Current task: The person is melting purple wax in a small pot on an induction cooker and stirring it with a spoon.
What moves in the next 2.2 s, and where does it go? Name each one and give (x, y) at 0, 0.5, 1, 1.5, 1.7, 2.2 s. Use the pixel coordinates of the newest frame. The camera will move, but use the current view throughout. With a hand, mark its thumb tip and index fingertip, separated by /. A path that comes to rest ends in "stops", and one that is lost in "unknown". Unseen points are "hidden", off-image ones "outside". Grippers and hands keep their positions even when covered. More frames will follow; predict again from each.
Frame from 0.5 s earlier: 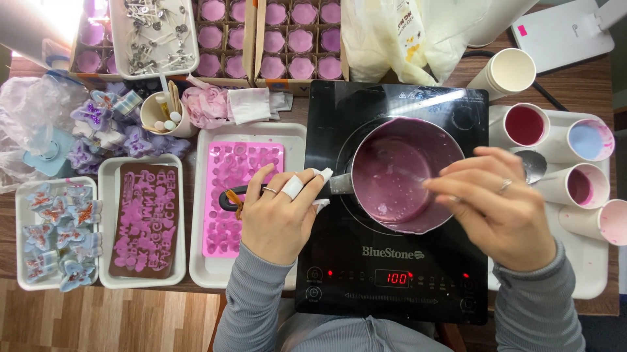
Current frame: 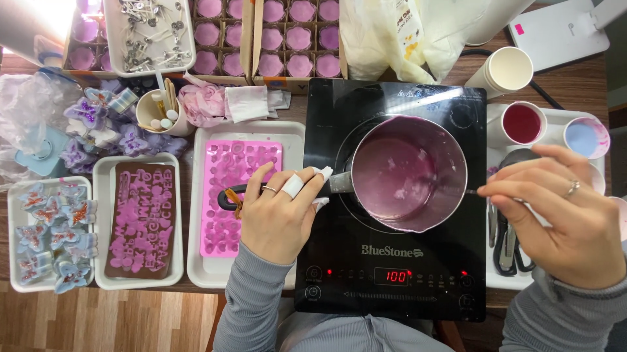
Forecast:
small metal spoon: (470, 192) (487, 193) (477, 170) (472, 170) (468, 195) (475, 199)
right hand: (489, 195)/(487, 191) (517, 192)/(518, 198) (500, 189)/(500, 181) (492, 192)/(492, 180) (496, 202)/(492, 195) (496, 196)/(495, 199)

